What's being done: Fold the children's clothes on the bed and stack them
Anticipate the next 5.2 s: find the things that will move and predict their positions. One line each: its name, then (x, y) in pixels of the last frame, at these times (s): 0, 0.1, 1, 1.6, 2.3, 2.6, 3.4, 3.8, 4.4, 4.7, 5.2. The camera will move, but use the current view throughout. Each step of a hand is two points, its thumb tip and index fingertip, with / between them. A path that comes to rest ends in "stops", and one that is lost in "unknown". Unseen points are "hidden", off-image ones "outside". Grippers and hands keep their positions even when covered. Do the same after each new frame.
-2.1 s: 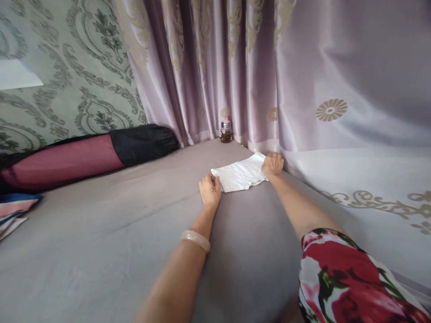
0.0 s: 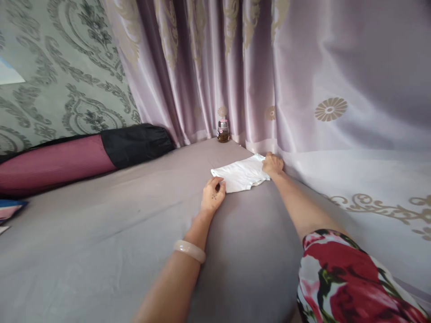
child's shirt with colorful letter print: hidden hidden hidden hidden outside outside outside outside outside outside (38, 210)
left hand: (223, 183)/(225, 180) (222, 182)/(223, 180) (213, 184)/(218, 180) (208, 187)/(213, 179) (202, 190)/(208, 183) (162, 206)/(170, 198) outside unknown
right hand: (265, 160)/(267, 157) (262, 160)/(262, 157) (230, 169)/(232, 164) (222, 172)/(222, 166) (218, 178)/(214, 170) (216, 177)/(212, 168) (144, 221)/(150, 208) (125, 237)/(132, 219) (124, 237)/(130, 220) (123, 238)/(129, 221) (113, 220)/(112, 214)

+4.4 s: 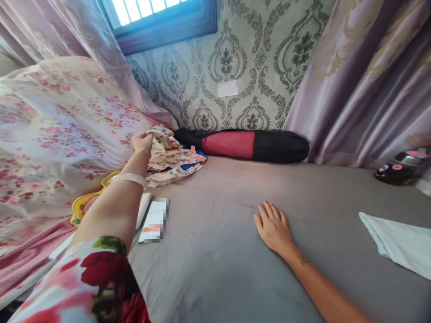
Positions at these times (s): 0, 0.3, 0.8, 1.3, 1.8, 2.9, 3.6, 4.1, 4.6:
child's shirt with colorful letter print: (160, 140) (187, 143) (232, 171) (244, 184) (245, 188) (254, 191) (269, 172) (265, 167) (273, 157)
left hand: (154, 130)/(156, 134) (185, 114)/(183, 119) (236, 142)/(235, 146) (266, 164)/(256, 153) (260, 177)/(258, 177) (243, 174)/(243, 174) (207, 108)/(214, 108) (235, 112)/(237, 117) (236, 122)/(240, 121)
right hand: (257, 217)/(258, 206) (257, 217)/(258, 207) (263, 203)/(258, 197) (267, 184)/(264, 186) (273, 185)/(264, 184) (293, 182)/(289, 182) outside/(389, 125) (351, 103)/(338, 111) (343, 113)/(329, 119)

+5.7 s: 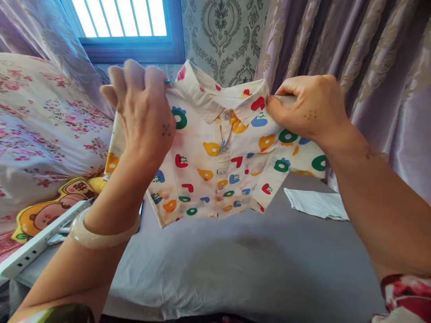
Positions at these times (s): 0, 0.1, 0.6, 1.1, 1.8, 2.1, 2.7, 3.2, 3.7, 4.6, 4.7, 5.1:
child's shirt with colorful letter print: (221, 160) (219, 174) (224, 209) (223, 216) (225, 210) (226, 207) (223, 208) (223, 201) stops
left hand: (161, 91)/(164, 86) (180, 110)/(180, 109) (204, 172)/(204, 174) (204, 175)/(205, 175) (208, 170)/(205, 173) (200, 169)/(196, 174) (192, 173)/(189, 174) (191, 181)/(184, 185) (193, 198)/(188, 200) (214, 195)/(216, 191) (226, 192)/(229, 191) (239, 182)/(240, 179)
right hand: (269, 97)/(276, 104) (254, 113)/(259, 117) (241, 171)/(239, 173) (242, 176)/(239, 178) (242, 173)/(242, 174) (253, 174)/(254, 178) (258, 179)/(258, 180) (262, 181)/(264, 188) (257, 206)/(260, 213) (257, 206)/(262, 212) (257, 208)/(261, 214) (260, 210)/(262, 217)

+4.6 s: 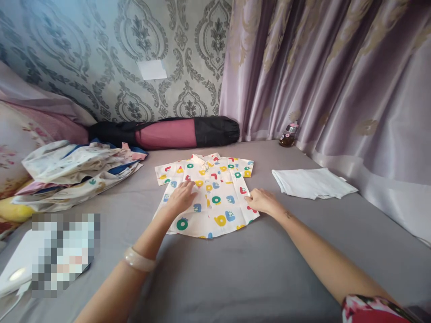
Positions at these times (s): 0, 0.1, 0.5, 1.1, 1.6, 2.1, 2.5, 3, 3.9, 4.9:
left hand: (194, 192)/(196, 186) (208, 187)/(213, 183) (224, 169)/(224, 165) (234, 164)/(227, 161) (254, 168)/(251, 166) unknown
right hand: (246, 197)/(251, 202) (246, 199)/(251, 204) (250, 202)/(252, 208) (249, 203)/(252, 210) (249, 206)/(251, 211) (251, 207)/(249, 209) (246, 211)/(239, 206) (238, 215)/(236, 218) (235, 222)/(226, 208) (235, 222)/(226, 208)

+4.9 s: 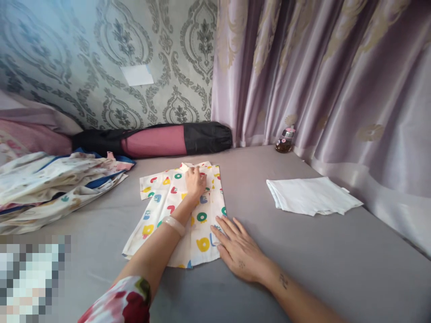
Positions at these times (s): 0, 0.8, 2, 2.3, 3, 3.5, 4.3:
left hand: (205, 175)/(200, 169) (201, 176)/(199, 170) (194, 228)/(186, 207) (191, 235)/(178, 209) (176, 223)/(168, 209) (175, 223)/(162, 208) (152, 219)/(143, 211)
right hand: (219, 246)/(211, 228) (220, 246)/(211, 228) (200, 182)/(202, 175) (195, 172)/(201, 165) (195, 169)/(199, 164) (194, 169)/(197, 165) (196, 175)/(200, 169)

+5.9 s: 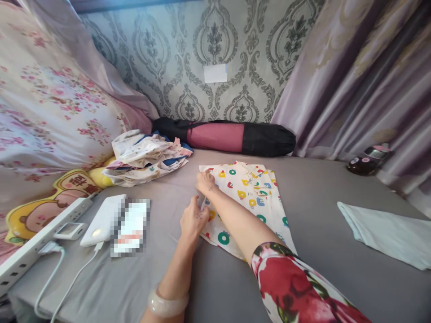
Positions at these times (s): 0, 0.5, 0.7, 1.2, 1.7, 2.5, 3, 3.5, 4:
child's shirt with colorful letter print: (242, 208) (245, 216) (254, 219) (256, 216) (250, 212) (254, 214) stops
left hand: (204, 208)/(199, 198) (217, 205)/(214, 197) (226, 205)/(225, 200) (230, 213)/(231, 206) (239, 227)/(237, 209) (236, 223)/(234, 208) (235, 220)/(234, 207) (232, 217)/(233, 207) (231, 216)/(230, 206)
right hand: (198, 183)/(198, 178) (224, 168)/(221, 166) (235, 173)/(235, 170) (251, 177)/(246, 180) (222, 173)/(227, 167) (227, 177)/(232, 170) (236, 170)/(234, 167) (255, 175)/(256, 174) (243, 174)/(240, 173)

